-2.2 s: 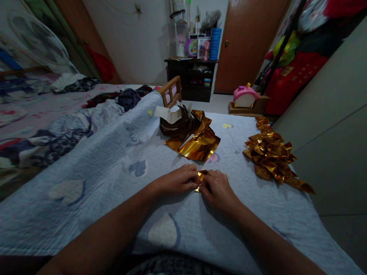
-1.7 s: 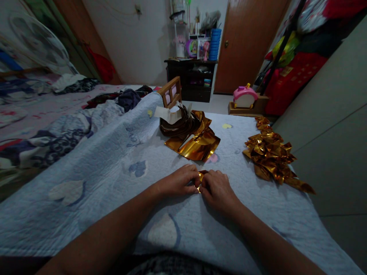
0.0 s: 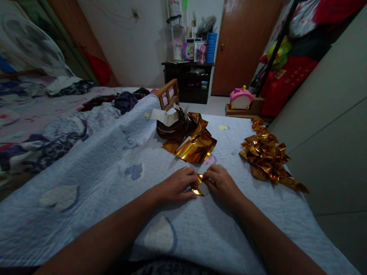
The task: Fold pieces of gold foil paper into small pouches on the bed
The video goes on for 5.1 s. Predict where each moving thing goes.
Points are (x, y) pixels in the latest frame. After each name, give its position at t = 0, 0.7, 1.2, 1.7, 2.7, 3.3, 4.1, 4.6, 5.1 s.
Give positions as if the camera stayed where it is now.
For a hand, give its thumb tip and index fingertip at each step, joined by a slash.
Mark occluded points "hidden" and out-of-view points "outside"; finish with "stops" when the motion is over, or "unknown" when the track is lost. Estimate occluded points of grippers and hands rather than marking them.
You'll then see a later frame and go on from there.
small folded gold foil piece: (198, 184) (202, 180) (202, 177) stops
left hand: (197, 196)/(195, 191) (196, 184)/(197, 184) (197, 181)/(198, 183) (192, 178)/(196, 180) (203, 185)/(201, 185) (203, 185)/(200, 186) stops
right hand: (206, 179)/(201, 181) (209, 182)/(206, 183) (206, 187)/(204, 183) (208, 187)/(203, 187) (203, 184)/(203, 185) (207, 184)/(206, 183) (206, 182)/(206, 183) stops

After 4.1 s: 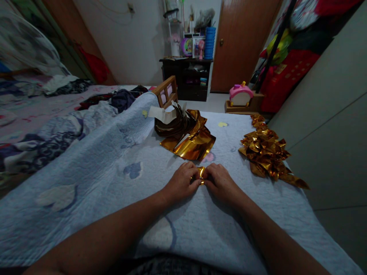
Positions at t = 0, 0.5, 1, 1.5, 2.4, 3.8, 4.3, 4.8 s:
left hand: (200, 180)/(198, 182) (199, 179)/(198, 182) (201, 180)/(198, 181) (200, 183)/(199, 182) (195, 185)/(200, 182) (186, 183)/(200, 172) (191, 176)/(195, 173) (197, 177)/(197, 180)
right hand: (206, 180)/(205, 180) (204, 180)/(205, 180) (204, 179)/(204, 179) (204, 178)/(202, 176) (213, 185)/(205, 180) (202, 181)/(199, 181) (208, 181)/(203, 180) (201, 180)/(202, 182)

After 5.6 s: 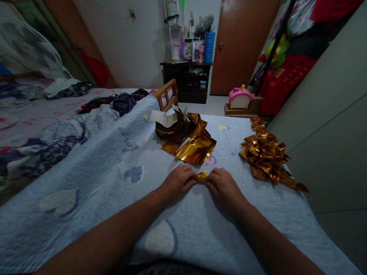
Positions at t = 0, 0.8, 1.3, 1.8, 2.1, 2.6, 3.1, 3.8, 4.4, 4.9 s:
left hand: (197, 180)/(197, 180) (197, 183)/(198, 184) (197, 178)/(194, 182) (198, 178)/(193, 179) (199, 180)/(195, 177) (200, 180)/(202, 182) (200, 181)/(198, 185) (200, 179)/(193, 186) (198, 177)/(190, 184) (201, 180)/(196, 187)
right hand: (205, 182)/(203, 183) (213, 184)/(207, 184) (208, 178)/(207, 182) (209, 176)/(210, 180) (209, 177)/(209, 180) (212, 178)/(211, 179) (204, 183)/(206, 186) (205, 180)/(211, 186) (210, 184)/(207, 180) (204, 181)/(206, 184)

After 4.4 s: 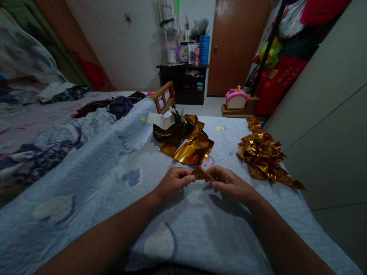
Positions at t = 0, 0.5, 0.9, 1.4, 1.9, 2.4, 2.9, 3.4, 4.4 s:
small folded gold foil piece: (201, 174) (205, 176) (207, 178) (203, 176) (202, 176) (204, 177) (201, 180) stops
left hand: (196, 178)/(188, 185) (200, 181)/(194, 188) (200, 183)/(194, 189) (198, 180)/(193, 187) (196, 178)/(191, 186) (197, 179)/(195, 186) (197, 177)/(199, 177) (196, 181)/(198, 178) (196, 188)/(197, 175)
right hand: (208, 185)/(205, 180) (203, 182)/(204, 185) (199, 184)/(204, 188) (204, 181)/(209, 185) (209, 181)/(209, 186) (206, 185)/(207, 176) (205, 182)/(208, 180) (208, 184)/(207, 181) (205, 183)/(203, 177)

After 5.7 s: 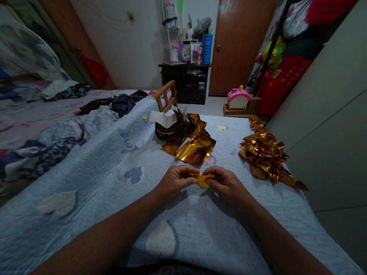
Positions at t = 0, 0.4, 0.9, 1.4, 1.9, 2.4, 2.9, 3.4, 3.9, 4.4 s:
left hand: (199, 182)/(199, 174) (199, 182)/(199, 175) (201, 186)/(200, 180) (201, 187)/(198, 182) (201, 186)/(197, 184) (198, 182)/(197, 184) (193, 176)/(193, 177) (194, 180)/(194, 182) (193, 181)/(194, 181) (195, 184)/(195, 182)
right hand: (206, 182)/(203, 176) (204, 186)/(203, 179) (204, 186)/(208, 186) (205, 185)/(207, 188) (205, 185)/(207, 187) (206, 183)/(208, 187) stops

